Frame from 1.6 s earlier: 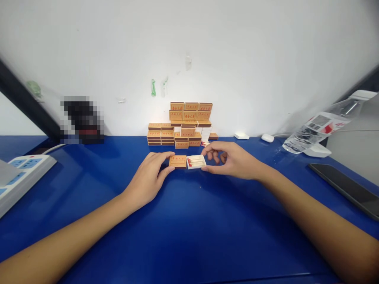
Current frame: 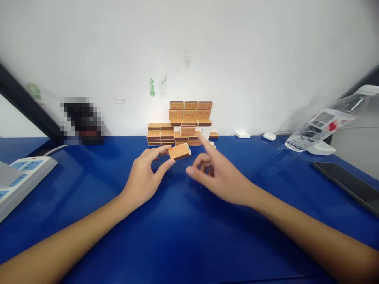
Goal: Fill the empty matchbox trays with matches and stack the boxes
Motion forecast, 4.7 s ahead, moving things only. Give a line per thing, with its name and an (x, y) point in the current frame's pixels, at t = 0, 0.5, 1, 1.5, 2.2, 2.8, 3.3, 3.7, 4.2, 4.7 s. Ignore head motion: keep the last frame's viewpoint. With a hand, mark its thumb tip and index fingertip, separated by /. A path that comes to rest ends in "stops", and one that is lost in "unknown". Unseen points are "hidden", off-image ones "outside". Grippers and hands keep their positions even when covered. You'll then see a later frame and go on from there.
orange matchbox sleeve: (179, 151) (177, 156) (162, 131) (162, 130) (153, 133) stops
white matchbox tray: (243, 135) (243, 135) (243, 135) (243, 135) (243, 135) (243, 135) (242, 133) (219, 145) (189, 178) (190, 178)
left hand: (172, 160)/(170, 146) (171, 158)/(171, 143) (159, 130)/(156, 125) (160, 132)/(159, 129) (158, 135)/(147, 126) (158, 137)/(150, 127) (164, 154)/(158, 149) (180, 174)/(178, 164) (185, 183)/(184, 170) (185, 183)/(187, 165)
right hand: (185, 174)/(189, 143) (186, 174)/(179, 159) (196, 162)/(192, 157) (198, 165)/(194, 165) (202, 161)/(198, 162) (203, 159)/(200, 161) (243, 133)/(243, 133) (222, 148)/(222, 151) (206, 149)/(203, 145) (209, 148)/(206, 142)

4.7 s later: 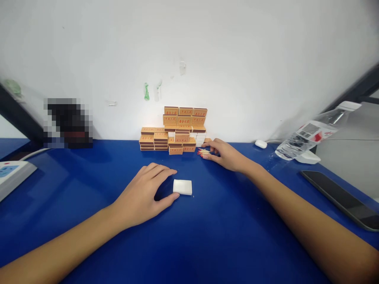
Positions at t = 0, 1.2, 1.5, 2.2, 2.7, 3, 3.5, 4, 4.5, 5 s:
bunch of red-tipped matches: (204, 152) (204, 163) (197, 171) (184, 189) (183, 189) (182, 189) (180, 190) stops
right hand: (203, 156)/(200, 149) (203, 164)/(209, 168) (196, 172)/(201, 177) (193, 179)/(196, 182) (192, 185)/(195, 189) (193, 187)/(194, 191) (191, 189)/(192, 193) (190, 190)/(192, 194) (191, 188)/(186, 191) (189, 187)/(187, 192)

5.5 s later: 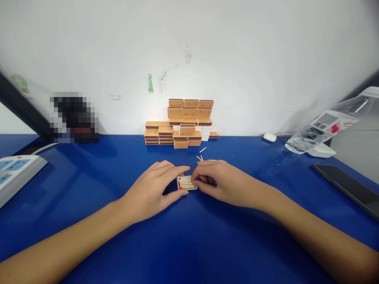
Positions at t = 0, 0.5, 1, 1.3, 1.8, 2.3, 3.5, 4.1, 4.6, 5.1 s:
red-tipped match: hidden hidden hidden hidden hidden (201, 159) (203, 164) (197, 172) (196, 164) (185, 178)
right hand: (197, 181)/(198, 187) (199, 186)/(201, 190) (194, 183)/(202, 185) (194, 182)/(199, 187) (203, 185)/(198, 191) (208, 161)/(210, 161) (205, 165)/(207, 168) (200, 172)/(202, 176) (201, 167)/(191, 166) (188, 173)/(188, 176)

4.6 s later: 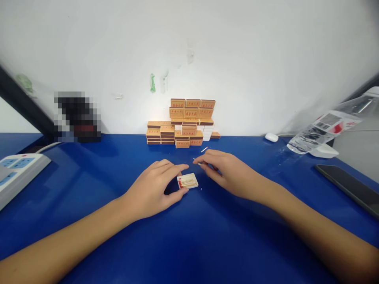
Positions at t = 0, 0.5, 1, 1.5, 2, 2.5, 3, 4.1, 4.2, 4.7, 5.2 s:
red-tipped match: (197, 163) (187, 177) (187, 179) hidden hidden hidden hidden hidden hidden hidden hidden
pair of red-tipped matches: (195, 159) (195, 159) (195, 159) (195, 159) (195, 159) (201, 160) (200, 162) (189, 177) (189, 178) hidden hidden
red-tipped match: (216, 160) (216, 160) (216, 160) (216, 160) (216, 160) hidden hidden hidden hidden (213, 160) (207, 165)
right hand: (202, 167)/(193, 165) (190, 172)/(190, 175) (190, 176)/(188, 179) (195, 175)/(194, 178) (208, 159)/(200, 159) (203, 158)/(202, 162) (199, 159)/(201, 163) (187, 174)/(188, 176) (187, 173)/(189, 175) (216, 160)/(215, 159) (211, 164)/(213, 170)

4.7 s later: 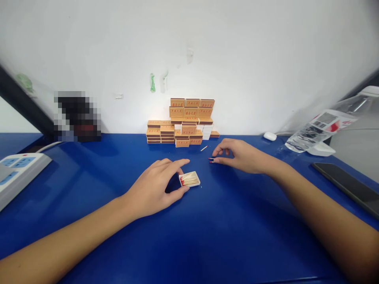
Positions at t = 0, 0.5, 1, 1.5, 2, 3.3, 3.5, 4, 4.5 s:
white matchbox tray: (189, 180) (189, 180) (190, 181) (191, 183) (188, 177) (179, 165) (181, 171) (181, 166) (184, 171)
bunch of red-tipped matches: (189, 181) (189, 181) (190, 181) (191, 183) (188, 177) (179, 165) (181, 171) (181, 166) (184, 171)
red-tipped match: (213, 159) (206, 163) (190, 180) hidden hidden hidden hidden hidden hidden
red-tipped match: (204, 148) (204, 148) (204, 148) (205, 150) (194, 161) hidden hidden hidden hidden
left hand: (187, 186)/(191, 161) (187, 187)/(191, 162) (188, 188)/(194, 164) (188, 189)/(194, 166) (185, 183)/(189, 156) (176, 172)/(180, 149) (177, 173)/(180, 151) (178, 174)/(182, 152) (179, 175)/(183, 154)
right hand: (216, 158)/(215, 158) (210, 162)/(213, 168) (199, 166)/(199, 169) (205, 152)/(205, 155) (199, 160)/(193, 163) (211, 152)/(208, 155) stops

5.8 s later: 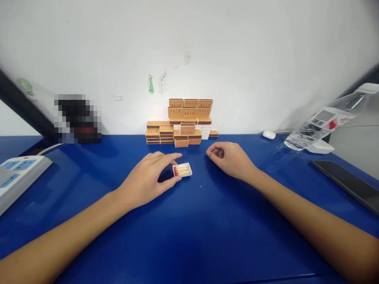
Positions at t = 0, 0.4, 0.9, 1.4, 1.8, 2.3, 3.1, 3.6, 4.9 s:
white matchbox tray: (182, 170) (182, 171) (182, 172) (183, 172) (183, 172) (191, 161) (193, 159) (192, 158) hidden
bunch of red-tipped matches: (182, 170) (182, 171) (182, 172) (183, 171) (183, 171) (191, 161) (193, 159) (192, 157) hidden
orange matchbox sleeve: (214, 133) (214, 133) (216, 130) (182, 158) (176, 158) (173, 157) (176, 159) (179, 158) (178, 156)
left hand: (179, 175)/(183, 156) (179, 176)/(182, 157) (179, 177)/(180, 157) (178, 169)/(175, 145) (175, 168)/(172, 148) (173, 166)/(170, 152) (176, 167)/(174, 152) (177, 165)/(173, 151) (176, 164)/(170, 150)
right hand: (210, 154)/(208, 157) (211, 148)/(210, 146) (219, 135)/(218, 133) (195, 161)/(190, 156) (193, 170)/(190, 159) (197, 168)/(196, 160) (198, 164)/(195, 157) (193, 163)/(190, 150) (183, 193)/(181, 150)

